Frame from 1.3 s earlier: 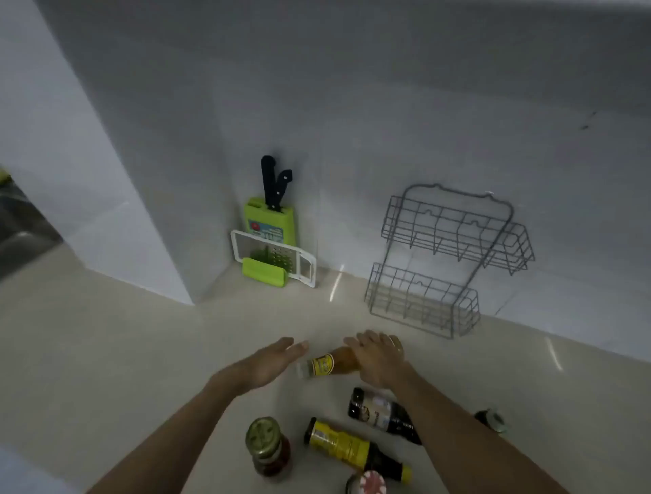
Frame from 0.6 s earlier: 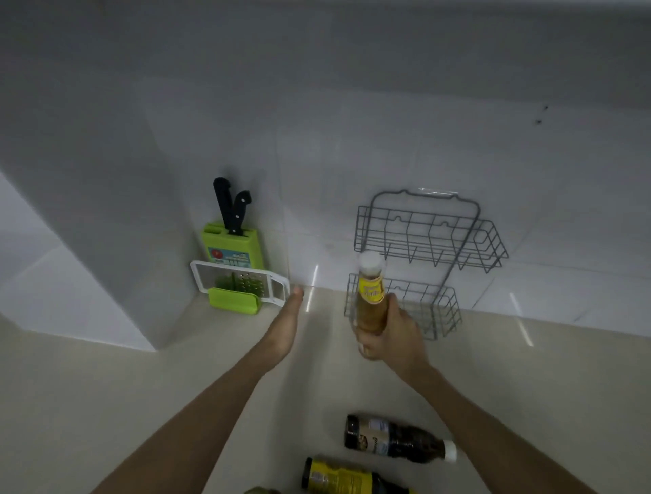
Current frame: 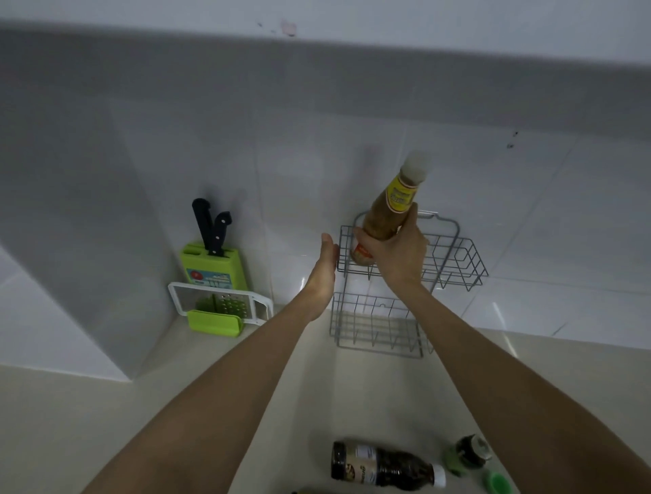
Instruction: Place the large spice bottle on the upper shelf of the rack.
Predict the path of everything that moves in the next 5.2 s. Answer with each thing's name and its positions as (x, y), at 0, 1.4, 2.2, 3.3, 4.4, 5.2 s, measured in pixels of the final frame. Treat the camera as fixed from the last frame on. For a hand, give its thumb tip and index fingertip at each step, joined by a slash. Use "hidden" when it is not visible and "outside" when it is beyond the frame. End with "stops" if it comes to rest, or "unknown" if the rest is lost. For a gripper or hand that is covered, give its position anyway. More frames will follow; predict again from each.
large tan sauce bottle: (384, 216) (359, 222) stops
dark sauce bottle with white cap: (384, 468) (384, 468) (357, 439) (401, 230) (391, 232) (391, 232)
Maggi bottle with yellow cap: outside outside outside outside outside (330, 458)
left hand: (326, 234)/(335, 244) (324, 326)/(326, 333) (308, 354)/(316, 366) (341, 227)/(343, 228) (329, 372)/(324, 362) (304, 374)/(302, 364)
right hand: (354, 228)/(390, 213) (371, 388)/(372, 374) (367, 406)/(394, 405) (382, 230)/(417, 213) outside (328, 424)/(352, 442)

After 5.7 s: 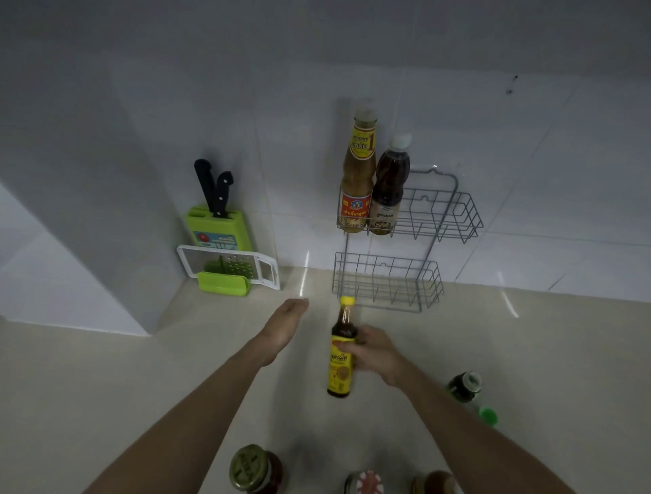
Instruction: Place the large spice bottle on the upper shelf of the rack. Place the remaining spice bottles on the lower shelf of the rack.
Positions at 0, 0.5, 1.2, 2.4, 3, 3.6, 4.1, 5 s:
Maggi bottle with yellow cap: (342, 351) (453, 174) (418, 193) stops
red sauce bottle with gold cap: (257, 471) hidden hidden (261, 475) (264, 469) (265, 493) (302, 446) (371, 261)
left hand: (306, 300)/(305, 300) (337, 186)/(333, 182) (343, 180)/(345, 180) outside/(266, 447) (295, 459)/(292, 451) (299, 470)/(292, 468) (344, 462)/(322, 407) (329, 310)/(320, 277)
right hand: (336, 349)/(340, 338) (442, 191)/(457, 162) (415, 197)/(416, 173) outside/(235, 457) (248, 446)/(249, 397) (221, 446)/(268, 403) (286, 367)/(309, 388) (358, 266)/(378, 251)

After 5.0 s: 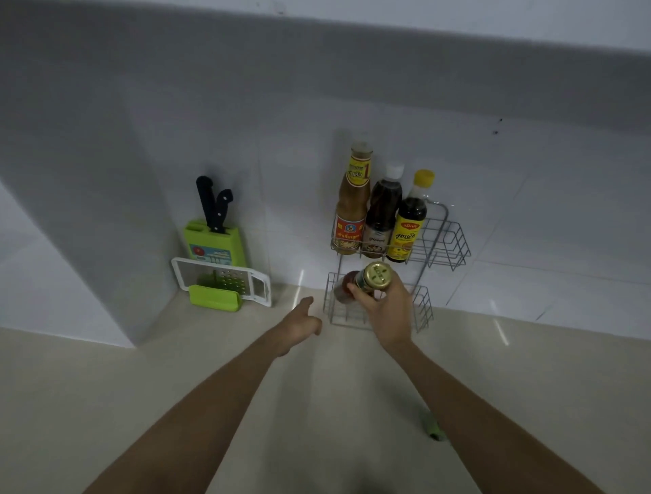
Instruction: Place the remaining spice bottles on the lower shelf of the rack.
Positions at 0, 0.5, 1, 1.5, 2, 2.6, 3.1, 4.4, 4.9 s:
red sauce bottle with gold cap: (361, 283) (346, 281) (342, 286) stops
dark bottle with red-and-white cap: outside outside outside outside outside outside outside outside (308, 455)
left hand: (318, 329)/(312, 296) (330, 318)/(320, 294) (329, 323)/(339, 300) (327, 326)/(328, 297) (312, 379)/(329, 346) outside outside outside (333, 470)/(323, 469)
right hand: (348, 287)/(368, 273) (335, 281)/(351, 269) (331, 276)/(346, 268) (333, 279)/(347, 272) (356, 332)/(354, 314) outside outside/(327, 486) (298, 440)/(345, 420) (341, 406)/(345, 393)

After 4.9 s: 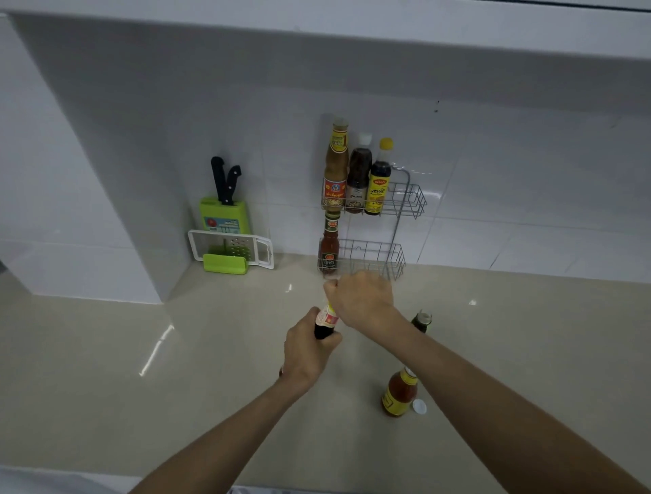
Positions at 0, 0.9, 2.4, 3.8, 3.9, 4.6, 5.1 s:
dark bottle with red-and-white cap: (316, 336) (337, 297) (348, 247) stops
chili sauce bottle with yellow label: (400, 391) (400, 391) (400, 391) (400, 391) (400, 391) (399, 384) (402, 356)
white bottle cap: (419, 406) (419, 406) (419, 406) (419, 406) (419, 406) (434, 343) (417, 306)
left hand: (334, 334)/(327, 332) (355, 337)/(344, 318) (331, 260)/(329, 236) (378, 381)/(395, 347) (396, 394)/(407, 359) (414, 405)/(411, 383) (424, 362)/(419, 347)
right hand: (337, 287)/(340, 285) (330, 277)/(337, 267) (342, 242)/(349, 237) (443, 363)/(427, 353) (444, 398)/(425, 384) (430, 347)/(437, 341) (419, 307)/(419, 305)

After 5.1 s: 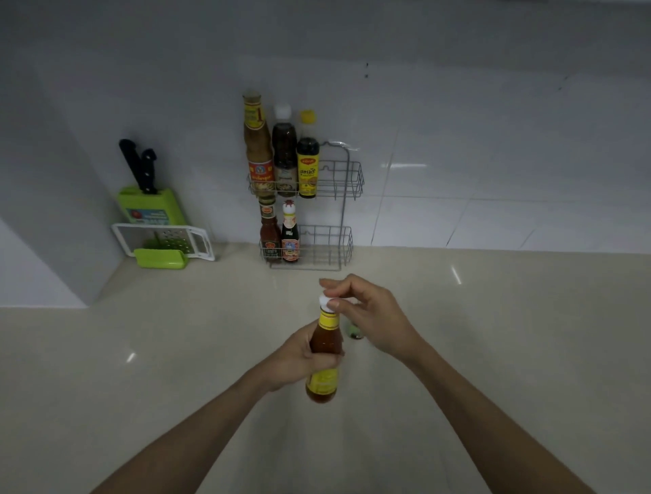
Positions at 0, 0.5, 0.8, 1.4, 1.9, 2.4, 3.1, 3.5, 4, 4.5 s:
chili sauce bottle with yellow label: (324, 353) (317, 341) (308, 350) (297, 345) (300, 322) (298, 304) (313, 222) (306, 227) (306, 232) (309, 234)
white bottle cap: (329, 301) (325, 290) hidden hidden hidden (304, 250) (322, 210) (311, 207) stops
left hand: (341, 360)/(340, 343) (334, 346)/(334, 326) (328, 355)/(333, 339) (318, 345)/(311, 333) (319, 327)/(303, 319) (310, 340)/(304, 316) (286, 266)/(276, 231) (293, 257)/(280, 223) (294, 257)/(282, 224) (290, 270)/(294, 246)
right hand: (330, 303)/(330, 301) (318, 290)/(318, 284) (313, 277)/(337, 289) (307, 289)/(306, 276) (309, 275)/(316, 285) (285, 265)/(300, 267) (312, 229)/(318, 218) (304, 226)/(311, 215) (304, 230)/(312, 219) (345, 236)/(343, 222)

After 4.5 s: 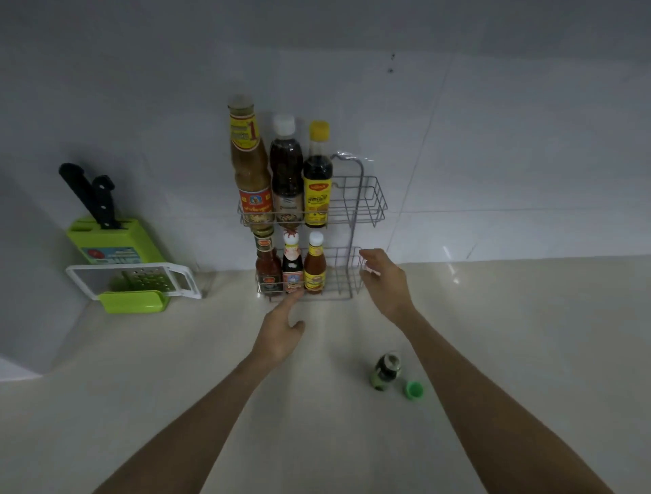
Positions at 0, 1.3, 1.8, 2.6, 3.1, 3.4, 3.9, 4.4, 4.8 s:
small dark bottle with green label: (384, 372) (373, 353) (369, 365) (375, 370) (366, 349) (364, 356) (358, 342) (353, 317) (357, 272)
green bottle cap: (414, 389) (401, 331) (399, 335) (401, 328) (400, 317) (399, 326) (385, 303) (374, 284) (371, 251)
left hand: (300, 322)/(302, 288) (394, 368)/(388, 343) (396, 382)/(390, 355) (394, 381)/(405, 359) (394, 364)/(393, 333) (389, 373)/(390, 338) (387, 361)/(361, 346) (380, 356)/(349, 342) (345, 323)/(313, 279)
right hand: (366, 273)/(362, 256) (409, 333)/(386, 327) (388, 353)/(396, 328) (405, 334)/(378, 329) (387, 323)/(392, 306) (387, 332)/(390, 309) (379, 315)/(380, 315) (358, 311)/(363, 299) (357, 272)/(364, 256)

